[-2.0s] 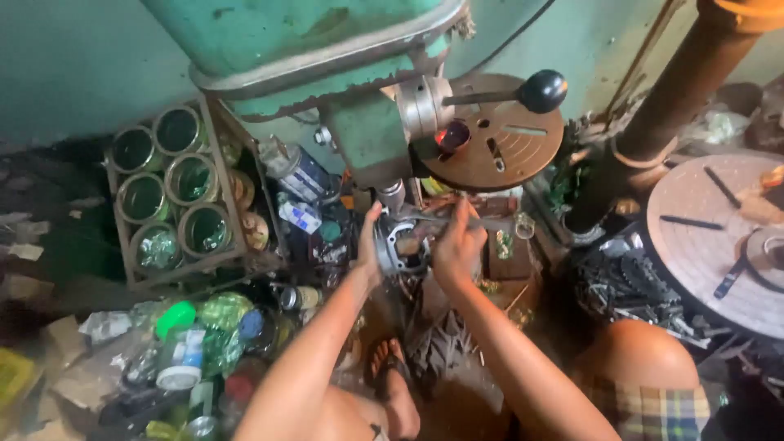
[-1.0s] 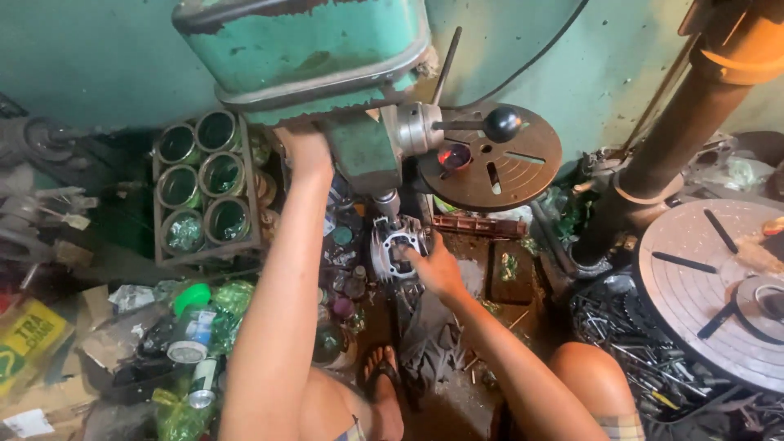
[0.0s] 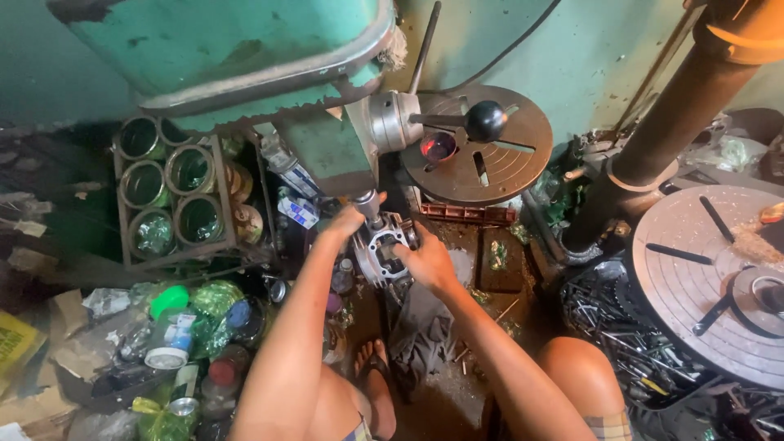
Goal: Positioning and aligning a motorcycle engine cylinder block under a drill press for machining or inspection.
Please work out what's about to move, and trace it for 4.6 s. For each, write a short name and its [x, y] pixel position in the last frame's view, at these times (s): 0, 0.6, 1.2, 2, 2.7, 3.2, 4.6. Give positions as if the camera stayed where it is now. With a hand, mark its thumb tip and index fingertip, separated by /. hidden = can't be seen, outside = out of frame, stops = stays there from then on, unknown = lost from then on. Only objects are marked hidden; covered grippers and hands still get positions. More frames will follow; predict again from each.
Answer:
left hand: [387, 201]/[388, 199] [387, 198]/[388, 200] [389, 196]/[389, 200] [371, 210]/[369, 220] [364, 205]/[367, 219] [380, 204]/[382, 221] [374, 204]/[378, 220]
right hand: [388, 251]/[412, 226] [392, 249]/[411, 225] [391, 248]/[409, 225] [401, 240]/[414, 254] [409, 227]/[414, 250] stops

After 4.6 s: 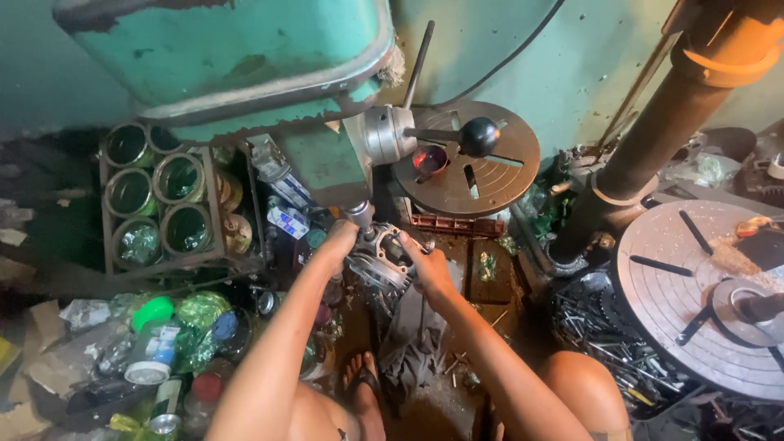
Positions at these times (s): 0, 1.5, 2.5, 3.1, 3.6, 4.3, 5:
silver finned motorcycle engine cylinder head: [382, 256] [383, 258] [404, 267] [383, 262] [381, 259] [377, 260] [385, 259]
left hand: [367, 215]/[371, 230] [345, 254]/[328, 264] [452, 175]/[439, 159] [338, 249]/[355, 256] [341, 257]/[358, 265] [325, 247]/[341, 265] [359, 222]/[361, 233]

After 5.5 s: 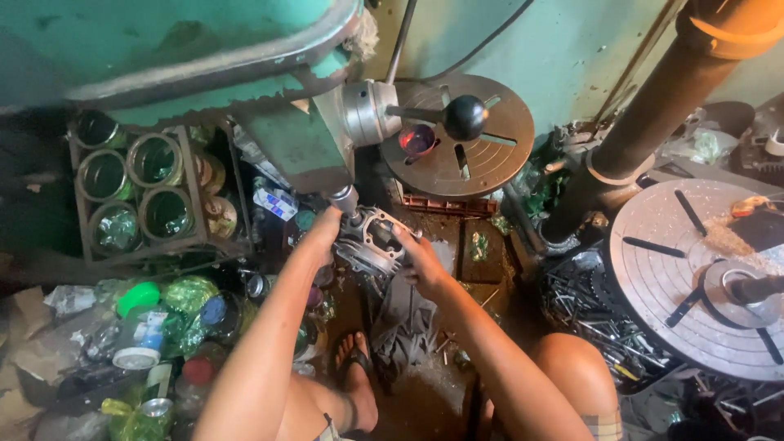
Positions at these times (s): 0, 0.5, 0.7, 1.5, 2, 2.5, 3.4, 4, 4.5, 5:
right hand: [397, 226]/[395, 247] [400, 228]/[398, 240] [403, 227]/[394, 234] [395, 223]/[393, 246] [395, 223]/[393, 243] [395, 225]/[393, 246] [397, 226]/[391, 241] [398, 225]/[390, 236] stops

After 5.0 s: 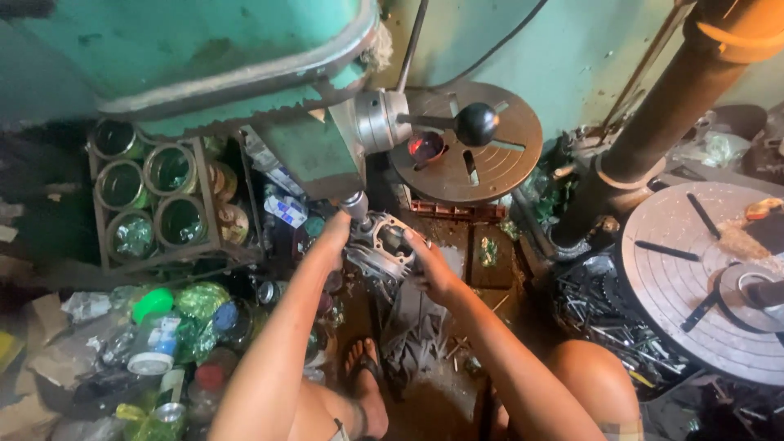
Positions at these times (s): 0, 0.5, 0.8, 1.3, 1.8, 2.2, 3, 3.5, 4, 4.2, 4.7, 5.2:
left hand: [351, 209]/[348, 224] [352, 209]/[352, 221] [349, 210]/[351, 219] [353, 208]/[357, 220] [356, 209]/[357, 219] [352, 210]/[350, 220] [350, 208]/[350, 219] [349, 207]/[352, 215] [356, 214]/[358, 219] stops

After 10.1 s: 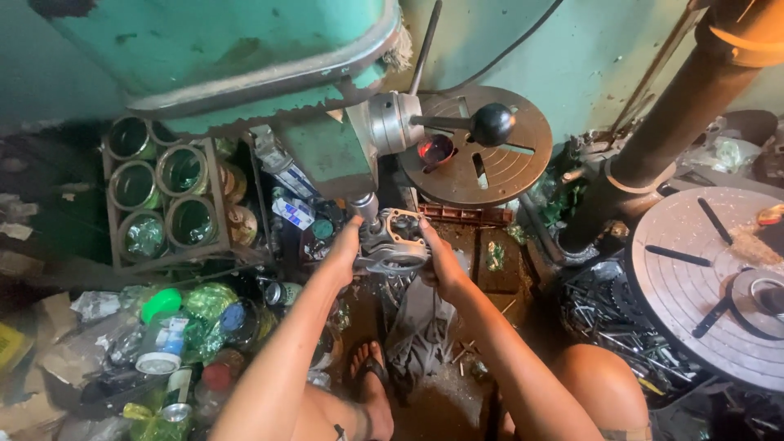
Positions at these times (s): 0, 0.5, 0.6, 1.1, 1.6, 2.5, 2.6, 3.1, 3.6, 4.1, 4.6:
left hand: [364, 212]/[369, 231] [370, 205]/[370, 223] [370, 203]/[372, 221] [363, 206]/[369, 226] [367, 195]/[363, 221] [365, 207]/[357, 228] [362, 205]/[362, 229] [361, 209]/[350, 226] [368, 204]/[360, 225] [370, 200]/[363, 220] [368, 200]/[358, 223]

